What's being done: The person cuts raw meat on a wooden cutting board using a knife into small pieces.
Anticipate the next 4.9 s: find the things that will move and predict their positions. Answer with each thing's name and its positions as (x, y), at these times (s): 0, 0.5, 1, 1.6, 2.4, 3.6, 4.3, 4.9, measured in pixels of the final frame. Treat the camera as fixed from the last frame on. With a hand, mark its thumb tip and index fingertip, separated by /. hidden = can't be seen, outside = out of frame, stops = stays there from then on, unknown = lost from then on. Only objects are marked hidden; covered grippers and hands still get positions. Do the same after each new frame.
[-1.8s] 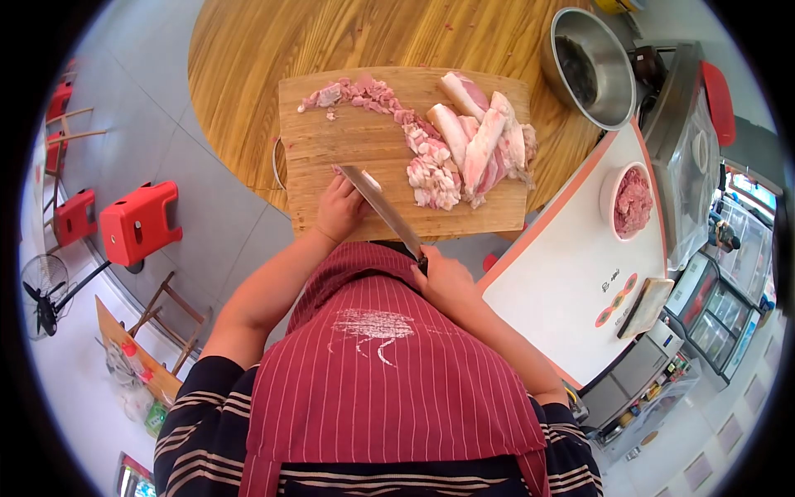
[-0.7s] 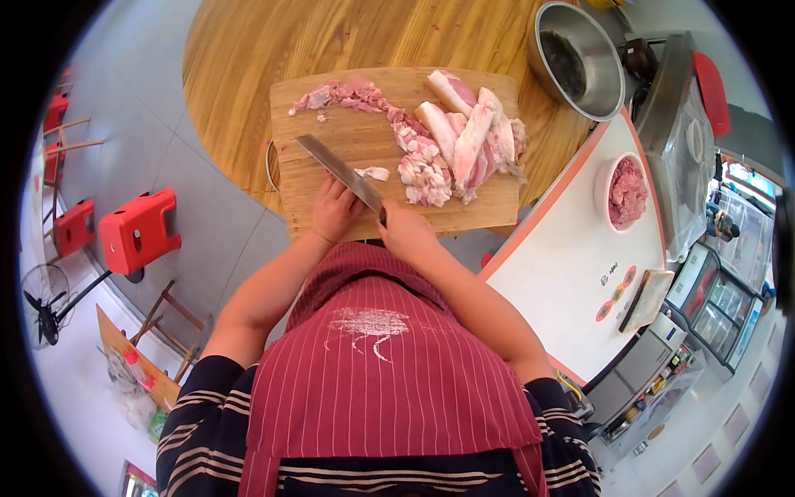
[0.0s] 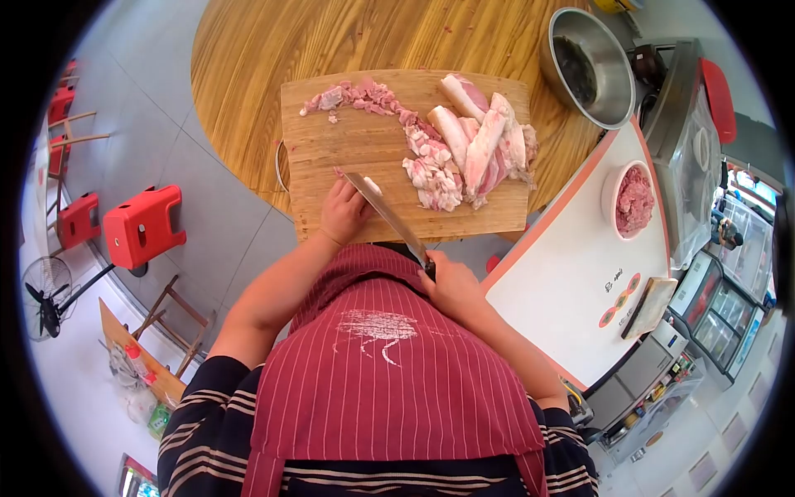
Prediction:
steel cleaver with dark handle: (391, 217) (350, 163) (386, 209) (351, 163) (368, 200) (383, 221) (380, 216) (444, 161)
right hand: (421, 272)/(430, 259) (381, 206)/(387, 202) (420, 262)/(429, 249) (377, 200)/(385, 195) (399, 247)/(407, 237) (418, 273)/(429, 256) (415, 266)/(423, 255) (447, 216)/(451, 218)

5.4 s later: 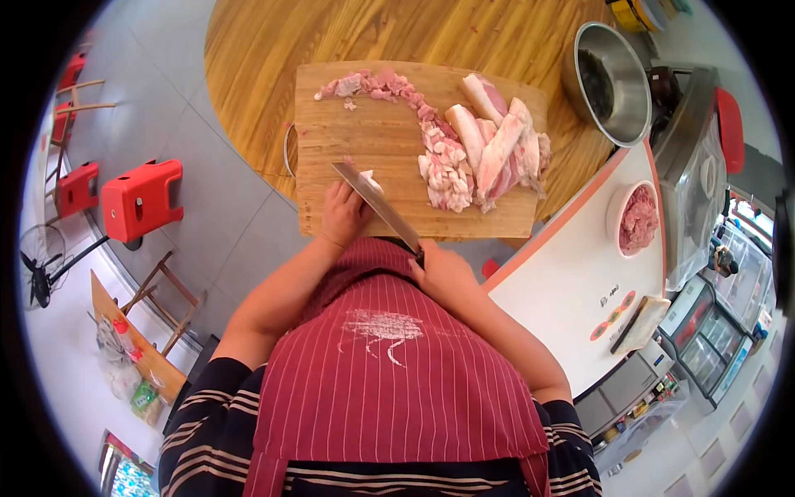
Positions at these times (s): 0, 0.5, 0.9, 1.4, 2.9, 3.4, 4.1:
steel cleaver with dark handle: (381, 207) (394, 216) (373, 163) (381, 213) (349, 162) (387, 207) (378, 209)
right hand: (413, 263)/(423, 251) (425, 266)/(432, 257) (398, 209)/(407, 203) (417, 266)/(428, 253) (381, 206)/(390, 200) (422, 258)/(431, 245) (417, 259)/(423, 251)

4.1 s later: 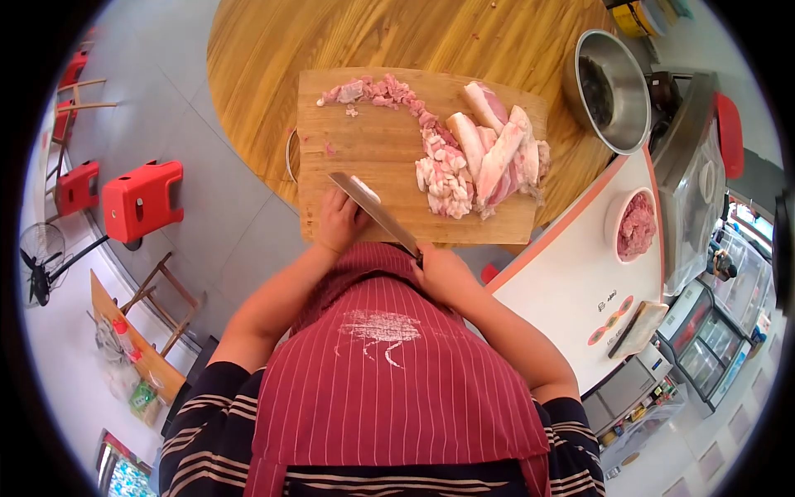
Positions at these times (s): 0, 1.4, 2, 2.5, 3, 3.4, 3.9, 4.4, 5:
steel cleaver with dark handle: (379, 215) (382, 222) (384, 221) (415, 184) (374, 222) (358, 207) (350, 199) (333, 182) (379, 216)
left hand: (367, 209)/(364, 187) (365, 211)/(363, 194) (365, 211)/(365, 195) (363, 211)/(363, 203) (365, 215)/(365, 201) (363, 213)/(361, 197) stops
right hand: (417, 265)/(423, 257) (414, 270)/(422, 263) (420, 271)/(428, 266) (446, 228)/(453, 226) (411, 274)/(421, 261) (395, 253)/(401, 245) (388, 243)/(395, 235) (372, 220)/(379, 218) (416, 267)/(424, 251)

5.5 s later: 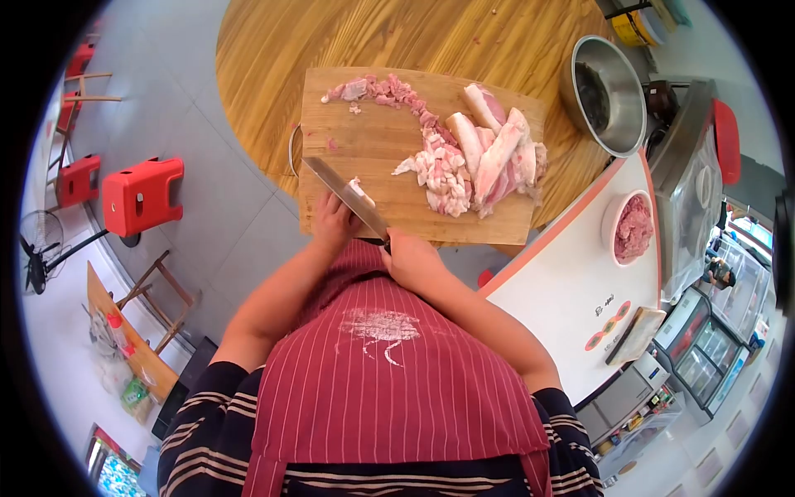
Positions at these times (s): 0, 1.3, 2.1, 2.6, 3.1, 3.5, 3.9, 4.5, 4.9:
steel cleaver with dark handle: (352, 200) (429, 170) (353, 202) (320, 173) (411, 186) (388, 212) (422, 199) (393, 212) (392, 209)
small piece of fatty pork: (359, 191) (358, 197) (359, 200) (341, 183) (357, 198) (360, 197) (379, 184) stops
left hand: (360, 207)/(360, 188) (358, 208)/(356, 198) (359, 211)/(357, 198) (358, 210)/(358, 200) (356, 212)/(356, 201) (356, 208)/(358, 196) (367, 190)/(371, 179) (375, 206)/(382, 195) (379, 209)/(386, 196)
right hand: (382, 247)/(390, 237) (439, 225)/(445, 226) (385, 250)/(393, 243) (354, 216)/(362, 211) (429, 238)/(438, 229) (414, 265)/(424, 248) (434, 254)/(444, 238) (426, 267)/(436, 255) (422, 262)/(431, 251)

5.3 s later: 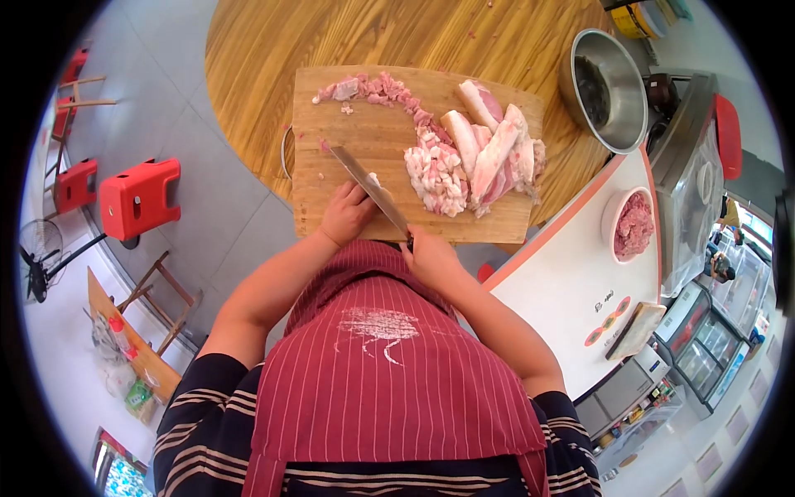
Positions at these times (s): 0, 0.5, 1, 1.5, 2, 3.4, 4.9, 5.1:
steel cleaver with dark handle: (375, 194) (379, 195) (431, 177) (370, 186) (362, 173) (375, 199) (374, 198) (368, 189)
right hand: (405, 247)/(412, 237) (406, 248)/(412, 239) (447, 233)/(453, 228) (397, 243)/(403, 237) (389, 228)/(396, 220) (394, 256)/(404, 247) (398, 248)/(406, 240) (392, 240)/(398, 232)

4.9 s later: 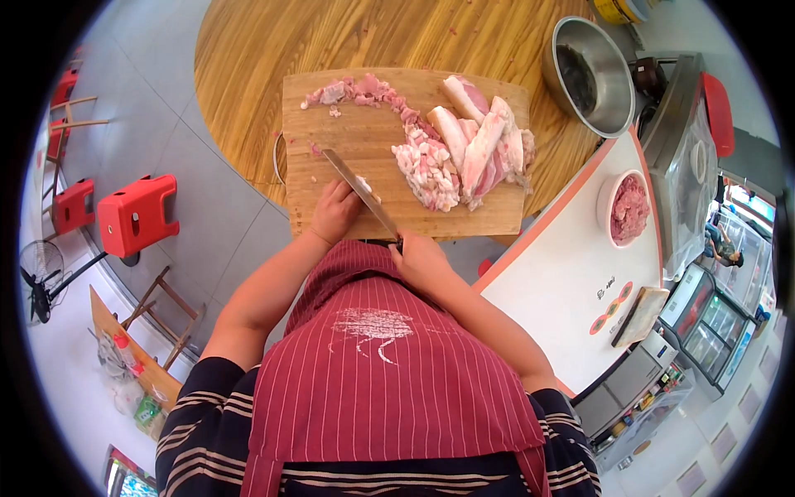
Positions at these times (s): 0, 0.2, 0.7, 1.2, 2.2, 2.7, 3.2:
steel cleaver with dark handle: (366, 198) (360, 189) (341, 164) (374, 211) (374, 199) (346, 169) (380, 198)
right hand: (393, 245)/(401, 237) (386, 238)/(392, 230) (368, 204)/(377, 199) (402, 265)/(413, 252) (404, 252)/(414, 239) (360, 203)/(368, 199) (400, 240)/(409, 230)

